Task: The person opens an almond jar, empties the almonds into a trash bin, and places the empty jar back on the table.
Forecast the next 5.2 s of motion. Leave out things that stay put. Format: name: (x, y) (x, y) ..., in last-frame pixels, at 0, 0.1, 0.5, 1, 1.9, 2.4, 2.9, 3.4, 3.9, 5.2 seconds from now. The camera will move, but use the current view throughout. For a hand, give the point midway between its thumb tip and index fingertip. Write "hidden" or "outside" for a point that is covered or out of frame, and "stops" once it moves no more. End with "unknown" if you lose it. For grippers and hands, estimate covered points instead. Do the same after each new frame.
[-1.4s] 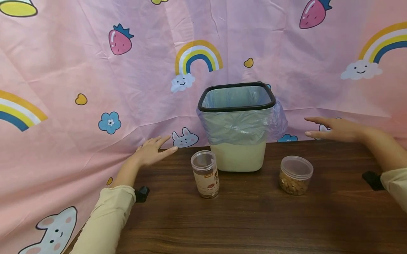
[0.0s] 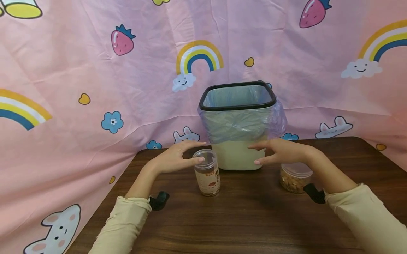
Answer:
tall clear almond jar with cream label: (208, 175) (208, 175) (208, 175) (208, 175) (208, 175) (212, 172) (219, 172) (226, 167) (233, 167) (242, 166)
clear round plastic jar lid: (205, 157) (205, 157) (205, 157) (205, 157) (204, 158) (206, 156) (208, 158) (211, 157) (216, 158) (222, 160)
left hand: (198, 152) (199, 153) (200, 155) (201, 159) (202, 160) (204, 155) (208, 160) (209, 158) (211, 157) (219, 159)
right hand: (244, 155) (240, 157) (225, 162) (214, 167) (206, 169) (209, 168) (212, 168) (217, 163) (221, 164) (231, 166)

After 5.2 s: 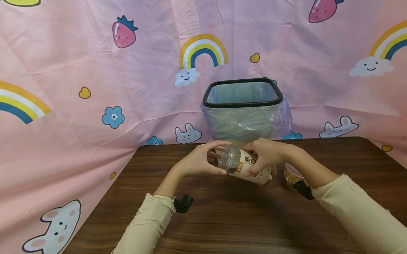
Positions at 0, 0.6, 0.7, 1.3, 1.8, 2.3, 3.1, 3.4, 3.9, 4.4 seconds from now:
tall clear almond jar with cream label: (246, 165) (248, 165) (248, 165) (253, 162) stops

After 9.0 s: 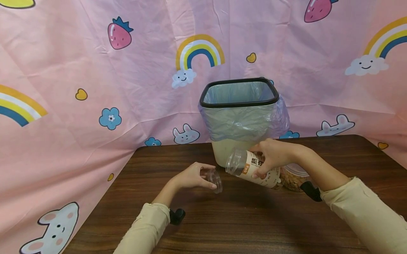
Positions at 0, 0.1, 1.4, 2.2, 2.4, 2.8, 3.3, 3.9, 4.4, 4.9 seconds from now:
tall clear almond jar with cream label: (254, 168) (254, 168) (254, 168) (255, 168) (255, 168) (255, 168) (259, 162) (269, 146) (278, 128) (287, 108)
clear round plastic jar lid: (214, 181) (214, 183) (206, 188) stops
left hand: (209, 176) (209, 177) (198, 185) (195, 191) (196, 191) (195, 191) (195, 186) (198, 162) (201, 139) (199, 116)
right hand: (244, 169) (244, 170) (245, 169) (246, 170) (246, 170) (247, 169) (248, 162) (258, 147) (263, 129) (274, 111)

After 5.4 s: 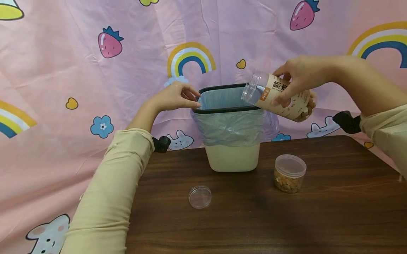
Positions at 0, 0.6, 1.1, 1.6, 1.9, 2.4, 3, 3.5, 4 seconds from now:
tall clear almond jar with cream label: (279, 97) (280, 85) (282, 87) (282, 88) (282, 85) (280, 82) (278, 80) stops
right hand: (266, 97) (267, 84) (269, 85) (269, 84) (268, 84) (268, 83) (267, 81) stops

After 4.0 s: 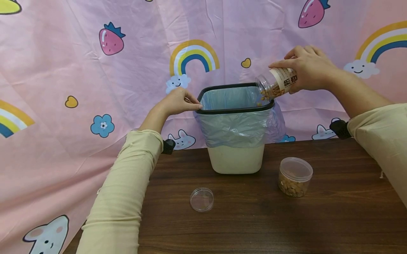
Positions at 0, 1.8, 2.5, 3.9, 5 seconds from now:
tall clear almond jar with cream label: (284, 78) (281, 77) (279, 77) (272, 78) (272, 70)
right hand: (273, 79) (271, 78) (269, 79) (261, 81) (265, 69)

